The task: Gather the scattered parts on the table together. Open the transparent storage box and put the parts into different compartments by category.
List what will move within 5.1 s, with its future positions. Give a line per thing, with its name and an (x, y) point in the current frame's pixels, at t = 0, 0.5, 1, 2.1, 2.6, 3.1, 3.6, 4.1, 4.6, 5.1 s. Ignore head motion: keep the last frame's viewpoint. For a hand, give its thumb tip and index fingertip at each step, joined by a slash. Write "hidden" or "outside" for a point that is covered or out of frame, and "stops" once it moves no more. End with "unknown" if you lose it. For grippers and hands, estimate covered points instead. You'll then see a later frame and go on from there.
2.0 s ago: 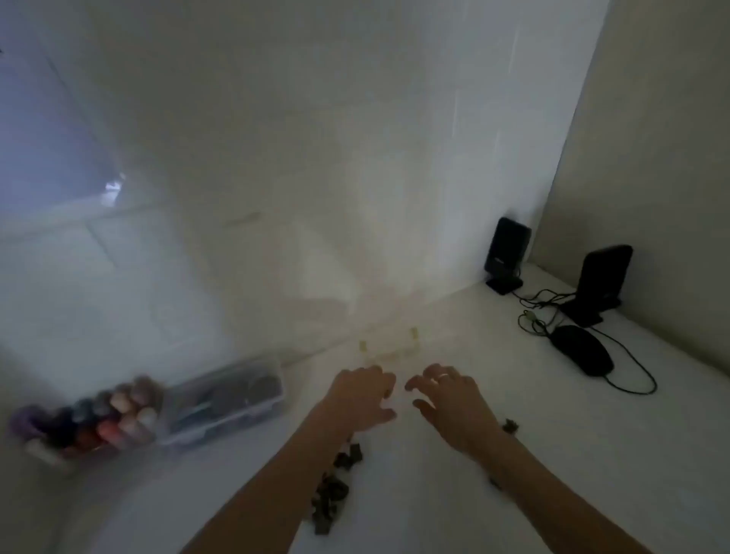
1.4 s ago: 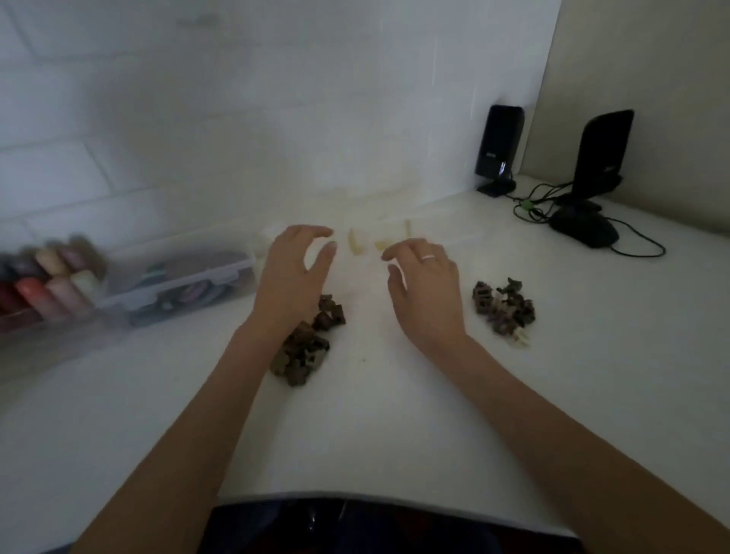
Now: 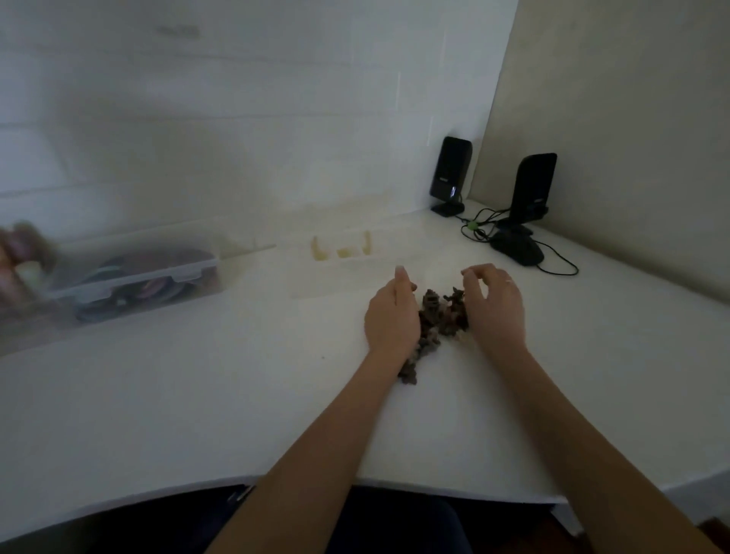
clear compartment box with yellow handle: (351, 260) (351, 260) (351, 260) (338, 284) (338, 274) (341, 275) (349, 276) stops
pile of brown and cream mini hair clips: (448, 313) (423, 323) (423, 327) (416, 349) (420, 354) (442, 346) (425, 337) stops
dark brown square claw clip: hidden hidden hidden hidden hidden (389, 319) (264, 350) stops
brown flower clip: hidden hidden hidden hidden hidden hidden (359, 391) (350, 355) (342, 319) (263, 313)
left hand: (397, 265)/(419, 285) (379, 274)/(412, 284) (335, 278)/(363, 283) (266, 252)/(274, 262) (264, 285)/(269, 248) (269, 286)/(275, 245) (286, 266)/(289, 250) (280, 265)/(286, 245) (282, 270)/(287, 246) (275, 258)/(284, 246)
right hand: (470, 272)/(464, 275) (404, 336)/(412, 291) (412, 300)/(413, 271) (359, 287)/(368, 281) (381, 317)/(370, 303) (382, 337)/(367, 313) (325, 325)/(318, 313) (320, 375)/(355, 364) (328, 333)/(333, 295) (268, 301)/(273, 301)

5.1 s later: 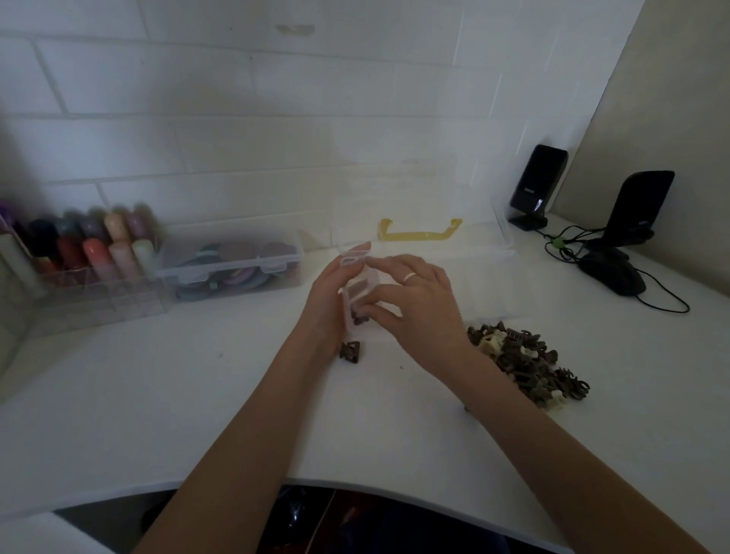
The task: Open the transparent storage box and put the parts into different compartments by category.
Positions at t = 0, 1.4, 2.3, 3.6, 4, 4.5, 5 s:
dark brown square claw clip: (350, 352) (376, 317) (375, 321) (392, 333) stops
brown flower clip: (359, 316) (346, 323) (344, 322) (358, 335) stops
dark olive flower clip: (472, 412) (472, 412) (468, 418) (354, 324) stops
tan flower clip: (451, 350) (451, 350) (451, 350) (451, 350) (451, 350) (454, 352) (407, 299)
left hand: (366, 260)/(373, 248) (351, 263)/(363, 250) (339, 253)/(354, 245) (367, 261)/(373, 255) (364, 260)/(372, 252) stops
right hand: (359, 304)/(362, 304) (390, 310)/(398, 291) (448, 423)/(467, 405) (463, 314)/(459, 310) (454, 348)/(463, 343) (452, 351)/(448, 346) (408, 308)/(409, 284)

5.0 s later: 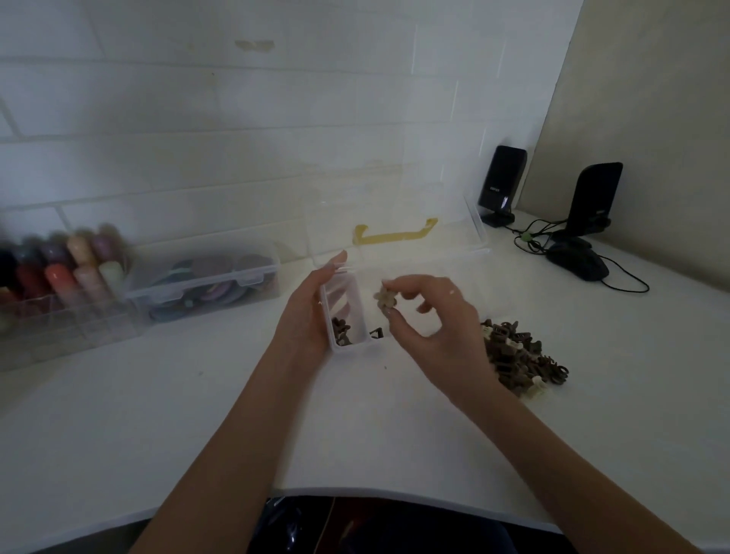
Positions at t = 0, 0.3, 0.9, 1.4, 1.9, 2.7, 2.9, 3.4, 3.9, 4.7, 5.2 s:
clear compartment box with yellow handle: (411, 291) (411, 289) (405, 294) (397, 289) (395, 288) (414, 284) (410, 285) (410, 289) (414, 293) (405, 288) (405, 288)
pile of brown and cream mini hair clips: (517, 359) (517, 359) (517, 359) (517, 359) (517, 359) (517, 359) (517, 359) (517, 359) (500, 358) stops
tan flower clip: (386, 299) (345, 310) (346, 333) (341, 331) (340, 330) (347, 337) (345, 338) (349, 335) stops
grey-brown flower clip: hidden (450, 341) (450, 341) (456, 345) (438, 319) (342, 309) (338, 299) (342, 314) stops
small grey claw clip: hidden hidden hidden hidden hidden hidden hidden hidden hidden (502, 334) (487, 321)
left hand: (338, 266)/(349, 255) (348, 264)/(356, 258) (340, 265)/(346, 256) (330, 264)/(336, 250) (326, 266)/(334, 249) (345, 267)/(354, 251) (346, 270)/(358, 251) (344, 269)/(356, 255) (339, 269)/(353, 255) (340, 265)/(347, 255) (335, 266)/(345, 251)
right hand: (387, 307)/(387, 284) (353, 317)/(351, 314) (481, 300)/(486, 321) (442, 341)/(445, 336) (429, 332)/(436, 303) (351, 314)/(351, 311) (353, 311)/(353, 309) (411, 308)/(397, 300) (522, 318)/(512, 317) (505, 338)/(499, 319) (487, 329)/(492, 311)

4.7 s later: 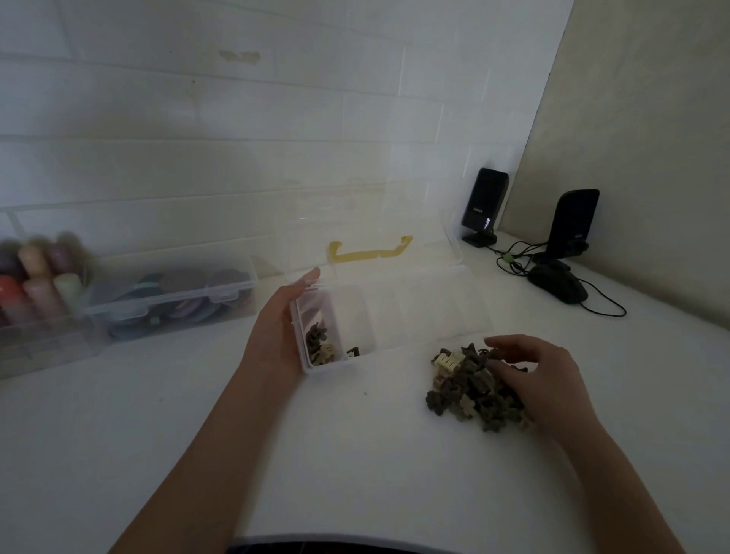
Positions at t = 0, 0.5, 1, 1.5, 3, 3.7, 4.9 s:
small grey claw clip: (484, 356) (469, 344) (458, 346) (386, 329) (387, 353) (386, 352) (383, 347)
dark flower clip: (436, 402) (436, 402) (436, 402) (436, 402) (436, 404) (404, 368) (308, 320)
right hand: (487, 361)/(481, 342) (469, 352)/(474, 333) (461, 354)/(459, 348) (395, 333)/(389, 323) (442, 410)/(429, 380) (395, 376)/(395, 346) (462, 375)/(441, 353)

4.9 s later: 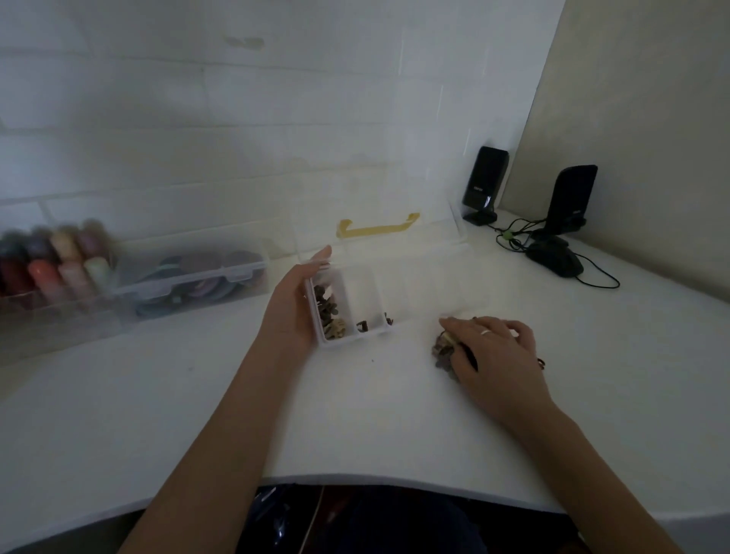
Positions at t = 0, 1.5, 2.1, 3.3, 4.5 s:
pile of brown and cream mini hair clips: (479, 356) (481, 349) (501, 358) stops
grey flower clip: hidden (453, 342) (364, 306) (339, 312) (338, 312)
cream claw clip: hidden (439, 357) hidden (421, 364) (364, 314)
left hand: (326, 262)/(337, 248) (333, 268)/(345, 253) stops
right hand: (460, 343)/(442, 324) (450, 349)/(449, 332) (370, 316)/(365, 310) (419, 372)/(427, 357) (372, 324)/(374, 317)

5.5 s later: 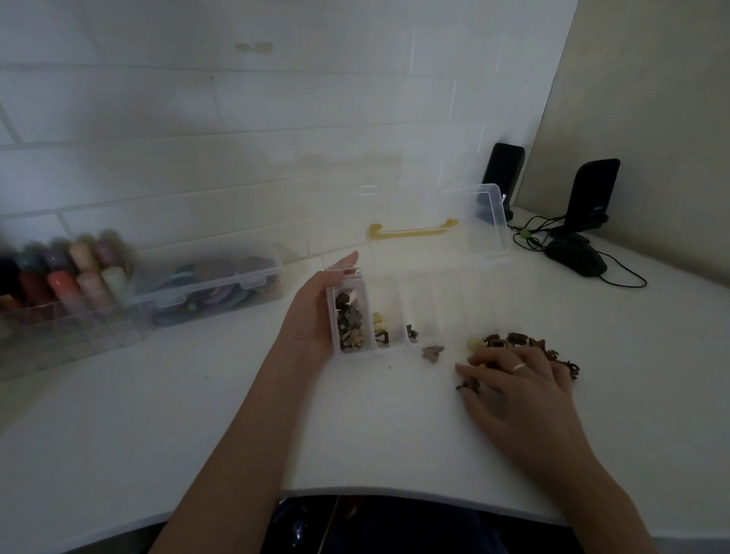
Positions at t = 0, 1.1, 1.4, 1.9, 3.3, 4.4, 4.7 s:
clear compartment box with yellow handle: (419, 296) (413, 293) (414, 293) (413, 297) (410, 293) (393, 287) (393, 287)
pile of brown and cream mini hair clips: (525, 360) (525, 360) (525, 360) (525, 360) (525, 360) (525, 360) (497, 375)
dark brown square claw clip: (382, 338) (374, 337) (375, 337) (377, 338) (375, 337) (373, 324) (374, 323)
small grey claw clip: (412, 334) hidden hidden (406, 332) hidden (395, 318) (396, 315)
dark grey-brown flower clip: (470, 387) (353, 297) (347, 300) (340, 304) (339, 304) (332, 303) (333, 302)
pinkish beige flower clip: (432, 353) (432, 353) (432, 353) (432, 353) (397, 318) (344, 330) (346, 328)
left hand: (345, 275)/(364, 257) (344, 268)/(358, 259) (345, 270)/(359, 259) (339, 270)/(355, 259) (339, 273)/(354, 257) (324, 267)/(337, 260) (327, 265)/(341, 256)
right hand: (465, 389)/(458, 374) (354, 302)/(355, 290) (348, 305)/(344, 306) (474, 332)/(469, 344) (397, 328)/(406, 311) (548, 311)/(549, 311) (477, 340)/(465, 329)

